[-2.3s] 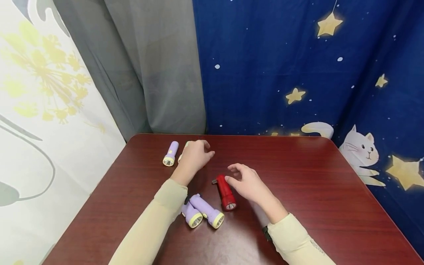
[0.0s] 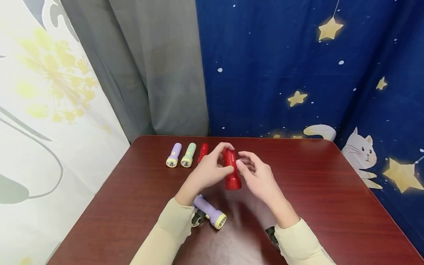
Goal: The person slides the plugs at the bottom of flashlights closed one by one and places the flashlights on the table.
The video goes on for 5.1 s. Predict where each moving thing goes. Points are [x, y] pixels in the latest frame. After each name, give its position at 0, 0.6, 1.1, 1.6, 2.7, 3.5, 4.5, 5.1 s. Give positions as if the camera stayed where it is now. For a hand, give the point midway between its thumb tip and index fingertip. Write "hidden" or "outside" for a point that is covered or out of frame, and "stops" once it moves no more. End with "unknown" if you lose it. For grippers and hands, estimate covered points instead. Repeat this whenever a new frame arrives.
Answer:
red flashlight: [231, 171] [231, 175] [232, 177] [233, 179] [237, 179] [237, 177] stops
left hand: [229, 159] [230, 158] [229, 165] [229, 168] [232, 170] [233, 168] [233, 173] [235, 175]
right hand: [234, 159] [231, 161] [230, 165] [228, 168] [232, 170] [234, 170] [236, 163] [237, 163]

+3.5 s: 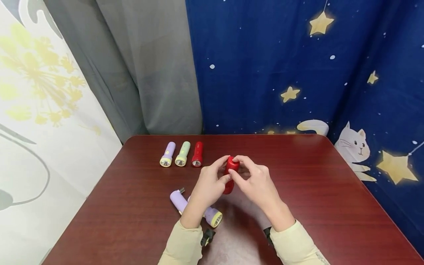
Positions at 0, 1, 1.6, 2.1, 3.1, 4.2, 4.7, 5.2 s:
red flashlight: [230, 175] [230, 173] [232, 174] [230, 173] [216, 142] [215, 152] stops
left hand: [227, 166] [227, 171] [229, 172] [228, 170] [212, 138] [211, 149] stops
right hand: [227, 168] [230, 161] [231, 161] [232, 160] [237, 164] [242, 164] stops

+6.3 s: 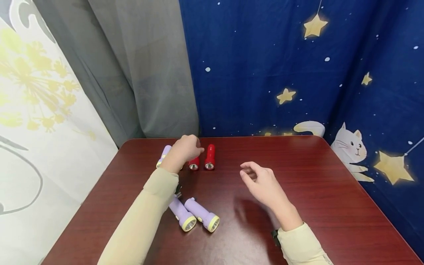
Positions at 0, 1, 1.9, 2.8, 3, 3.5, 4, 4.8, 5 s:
purple flashlight with yellow rim: [202, 215] [208, 222] [214, 203] [231, 190] [234, 189] [232, 172] [229, 172] stops
left hand: [198, 151] [209, 209] [213, 194] [227, 183] [229, 182] [227, 159] [227, 164] [227, 166] [228, 168]
right hand: [237, 171] [233, 173] [229, 178] [225, 175] [227, 175] [229, 170] [228, 168] stops

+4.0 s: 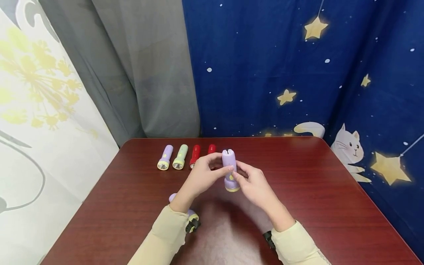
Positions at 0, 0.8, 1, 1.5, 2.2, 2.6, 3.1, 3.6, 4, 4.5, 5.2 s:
left hand: [228, 163] [227, 165] [229, 167] [230, 167] [231, 167] [232, 167] [231, 166] [231, 165] [225, 171] [228, 176] [228, 170]
right hand: [228, 167] [225, 164] [226, 166] [225, 168] [227, 166] [229, 167] [228, 167] [229, 165] [233, 162] [232, 162] [238, 160]

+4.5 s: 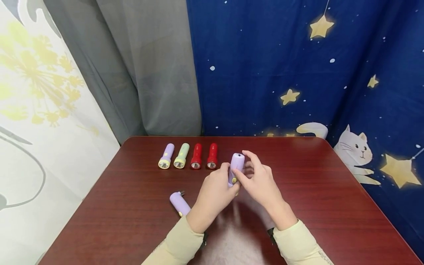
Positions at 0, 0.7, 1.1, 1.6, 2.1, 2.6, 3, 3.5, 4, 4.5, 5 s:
purple flashlight with yellow rim: [236, 171] [234, 168] [234, 165] [229, 142] [227, 146] [228, 156] [229, 160] [230, 162] [230, 162] [229, 157] [229, 163]
left hand: [230, 175] [230, 170] [229, 165] [225, 144] [224, 146] [225, 154] [226, 156] [227, 156] [225, 156] [227, 158] [227, 151]
right hand: [234, 162] [240, 160] [240, 163] [237, 167] [239, 174] stops

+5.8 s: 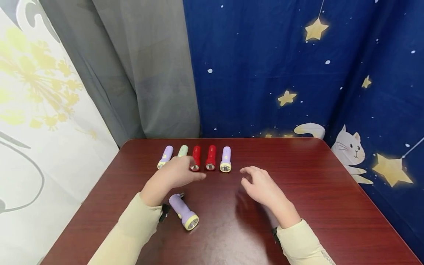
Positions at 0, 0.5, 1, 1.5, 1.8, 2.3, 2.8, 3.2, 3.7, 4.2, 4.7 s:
purple flashlight with yellow rim: [184, 212] [184, 212] [183, 218] [187, 213] [197, 200] [209, 189] [223, 181] [230, 181] [232, 176] [228, 173] [231, 178]
left hand: [195, 173] [174, 193] [177, 199] [184, 193] [192, 179] [203, 166] [221, 161] [232, 163] [229, 161] [230, 163] [231, 166]
right hand: [238, 176] [238, 176] [240, 176] [240, 177] [239, 177] [234, 177] [222, 170] [226, 167] [230, 162] [229, 164] [230, 166]

